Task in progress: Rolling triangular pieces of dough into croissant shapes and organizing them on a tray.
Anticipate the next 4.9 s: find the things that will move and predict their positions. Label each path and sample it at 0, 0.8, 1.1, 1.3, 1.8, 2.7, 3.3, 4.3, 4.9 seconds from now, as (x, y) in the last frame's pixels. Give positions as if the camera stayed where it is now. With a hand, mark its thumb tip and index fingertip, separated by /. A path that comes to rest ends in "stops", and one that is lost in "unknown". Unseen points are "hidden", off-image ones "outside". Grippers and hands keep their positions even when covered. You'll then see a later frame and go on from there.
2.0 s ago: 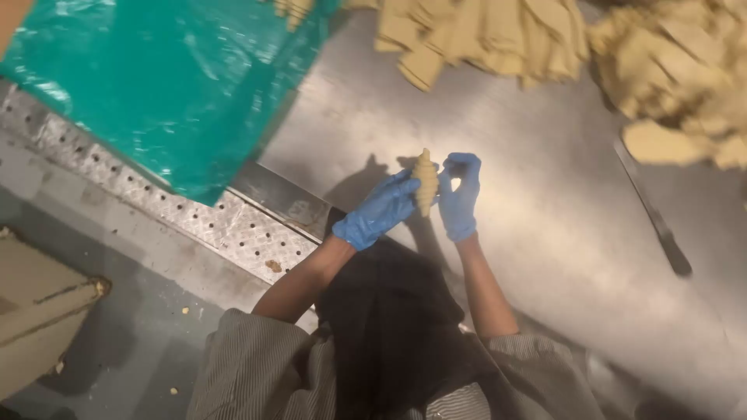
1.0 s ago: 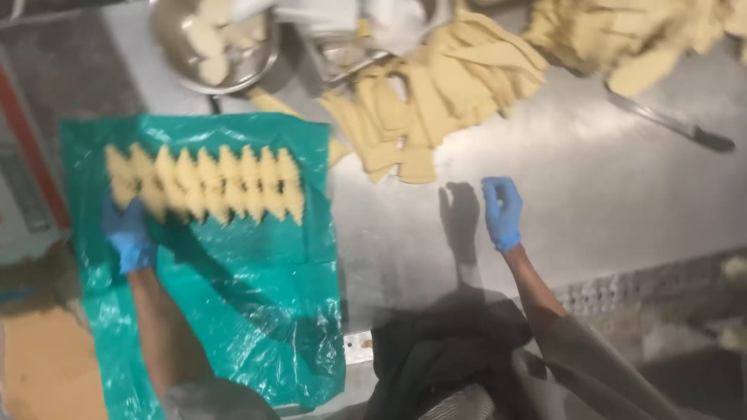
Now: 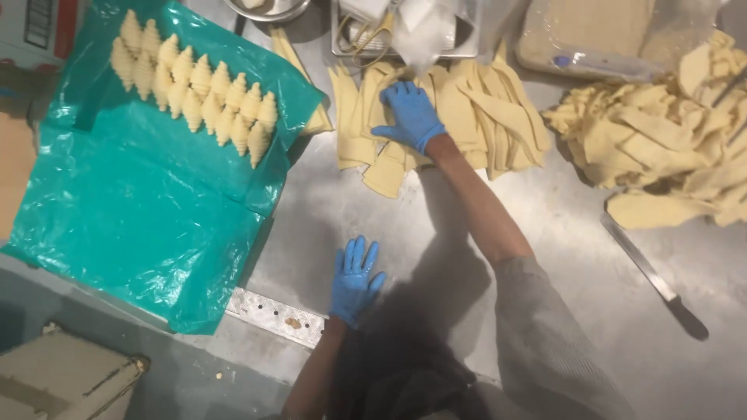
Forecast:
dough triangle / croissant: hidden hidden hidden hidden (382, 102) (399, 172) (320, 265) (561, 339) (493, 358)
flat dough scrap: hidden (383, 93) (381, 84) (388, 83) (404, 93) (474, 179) outside hidden hidden
left hand: (384, 274)/(374, 245) (375, 231)/(364, 213) (394, 154)/(383, 119) (399, 152)/(391, 118) (399, 120)/(358, 104) (361, 184)/(382, 172) (296, 279)/(311, 264) (535, 410)/(541, 362) (510, 381)/(513, 369)
right hand: (374, 131)/(384, 100) (377, 118)/(383, 109) (377, 115)/(379, 110) (392, 96)/(397, 96) (414, 92)/(412, 91) (513, 189)/(498, 190) outside (604, 356)/(583, 332) (542, 349)/(498, 342)

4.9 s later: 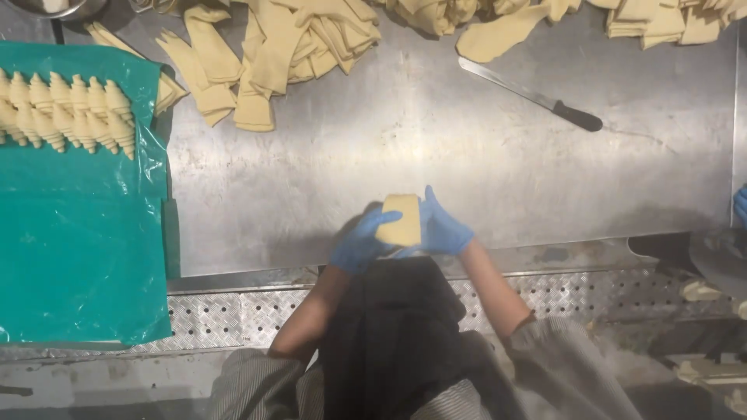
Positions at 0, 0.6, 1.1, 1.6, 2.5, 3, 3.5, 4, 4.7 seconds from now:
dough triangle / croissant: (400, 219) (383, 195) (371, 203) (373, 201) (374, 170) (372, 165) (372, 167) (371, 191) (372, 210)
left hand: (397, 216)/(404, 210) (380, 217)/(387, 217) (382, 262)/(386, 259) (394, 266)/(389, 230) (391, 262)/(387, 229) (390, 260)/(387, 228) (395, 262)/(387, 228) (374, 269)/(354, 236) (371, 294)/(368, 260)
right hand: (430, 184)/(395, 201) (378, 169)/(363, 174) (362, 179)/(354, 180) (361, 167)/(354, 169) (364, 64)/(354, 72) (362, 48)/(352, 57) (357, 43)/(357, 58) (384, 250)/(392, 222) (369, 290)/(374, 259)

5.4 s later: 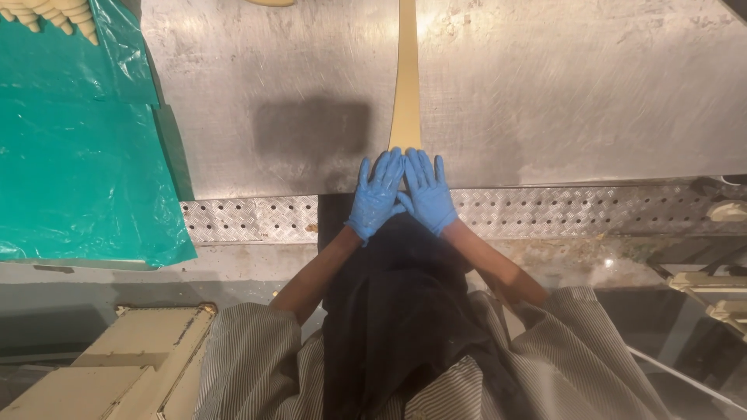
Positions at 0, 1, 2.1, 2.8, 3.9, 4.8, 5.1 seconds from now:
dough triangle / croissant: (406, 111) (408, 124) (405, 120) (404, 93) (517, 164) (522, 144) (534, 148)
left hand: (408, 205)/(401, 159) (389, 166)/(397, 155) (397, 156)/(404, 141) (405, 148)/(420, 107) (524, 198)/(530, 159) (530, 188)/(537, 163) (545, 189)/(553, 151)
right hand: (397, 194)/(407, 157) (419, 169)/(419, 160) (406, 162)/(411, 147) (410, 138)/(413, 125) (529, 184)/(534, 175) (533, 173)/(540, 161) (548, 167)/(555, 158)

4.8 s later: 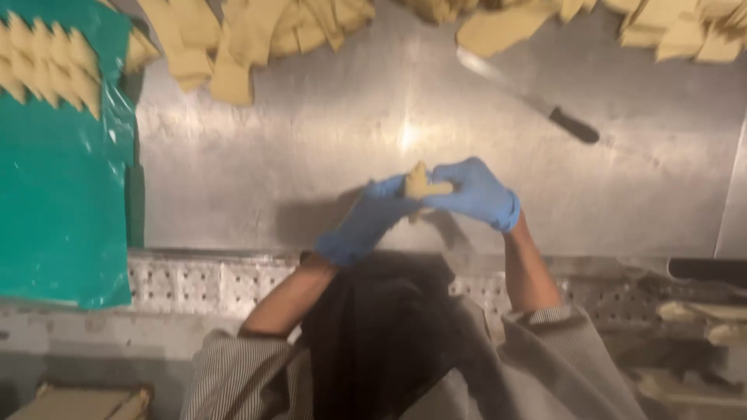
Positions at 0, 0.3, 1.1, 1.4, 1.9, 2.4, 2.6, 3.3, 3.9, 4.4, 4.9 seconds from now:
dough triangle / croissant: (420, 184) (429, 186) (433, 194) (432, 190) (433, 195) (431, 194) (431, 196) (434, 196) (432, 192) (323, 176) (123, 126)
left hand: (415, 206)/(426, 192) (425, 204)/(434, 181) (423, 205)/(436, 193) (423, 201)/(437, 190) (422, 196)/(437, 183) (428, 204)/(442, 188) (429, 205)/(444, 188) (433, 207)/(447, 193) (425, 207)/(438, 183) (287, 189)/(300, 172) (95, 132)/(76, 117)
right hand: (425, 201)/(433, 195) (435, 195)/(442, 191) (443, 205)/(459, 202) (442, 202)/(453, 201) (450, 201)/(463, 200) (446, 202)/(455, 203) (446, 204)/(456, 203) (449, 201)/(456, 200) (450, 190)/(453, 189) (299, 166)/(302, 157) (267, 149)/(273, 147)

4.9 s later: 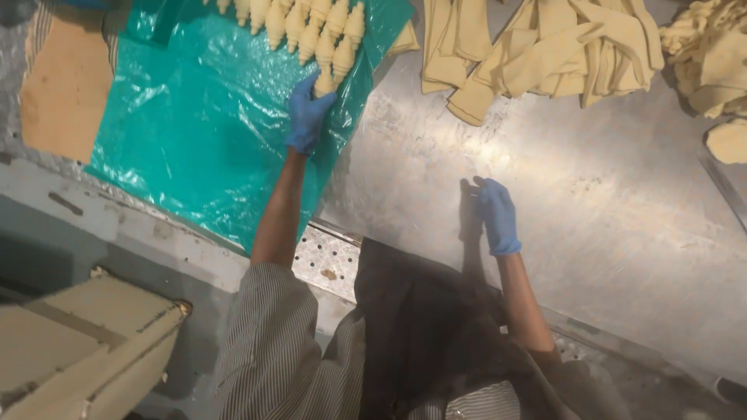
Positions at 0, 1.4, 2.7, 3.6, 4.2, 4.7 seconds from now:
dough triangle / croissant: (324, 82) (325, 109) stops
flat dough triangle: hidden (573, 56) (528, 259) (522, 247) (530, 237) (542, 200)
left hand: (334, 95)/(320, 72) (469, 164)/(459, 136) (504, 282)/(504, 278) (531, 314)/(524, 274) (538, 310)/(527, 268) (543, 306)/(534, 265)
right hand: (490, 185)/(483, 180) (561, 89)/(568, 75) (540, 247)/(525, 237) (532, 231)/(522, 228) (547, 208)/(534, 208) (576, 119)/(558, 123)

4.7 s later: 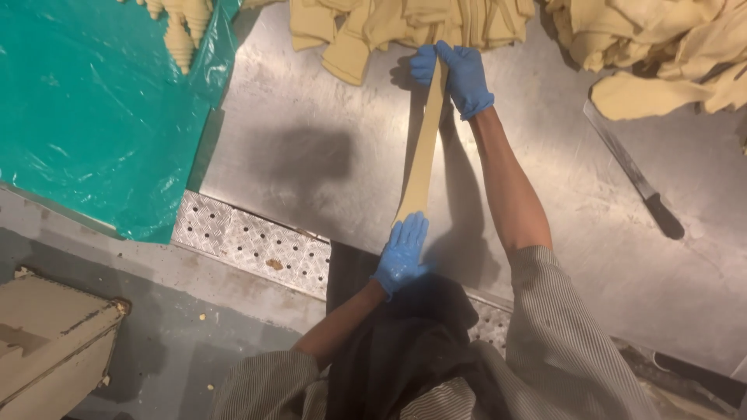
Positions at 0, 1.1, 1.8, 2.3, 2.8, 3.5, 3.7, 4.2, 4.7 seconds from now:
flat dough triangle: (425, 146) (417, 158) (409, 174) (408, 172) stops
left hand: (435, 264)/(423, 219) (424, 252)/(416, 218) (402, 257)/(387, 216) (402, 269)/(397, 225) (404, 274)/(398, 219) (407, 258)/(401, 204) (405, 239)/(400, 198) (394, 213)/(399, 199) (397, 206)/(401, 191)

